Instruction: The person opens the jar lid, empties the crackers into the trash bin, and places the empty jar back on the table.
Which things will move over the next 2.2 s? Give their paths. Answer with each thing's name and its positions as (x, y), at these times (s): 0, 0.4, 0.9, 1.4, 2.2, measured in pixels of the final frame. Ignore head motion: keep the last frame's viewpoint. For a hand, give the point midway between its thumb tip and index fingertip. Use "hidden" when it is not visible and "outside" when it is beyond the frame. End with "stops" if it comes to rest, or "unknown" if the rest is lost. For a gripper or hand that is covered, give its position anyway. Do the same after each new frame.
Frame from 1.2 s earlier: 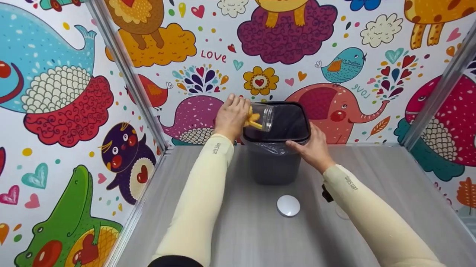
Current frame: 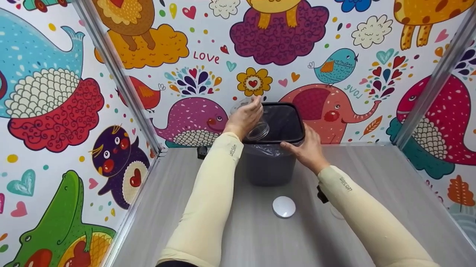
clear plastic jar: (251, 121) (253, 117) (237, 119) (227, 172) (250, 207)
left hand: (257, 111) (244, 111) (239, 126) (235, 177) (248, 217)

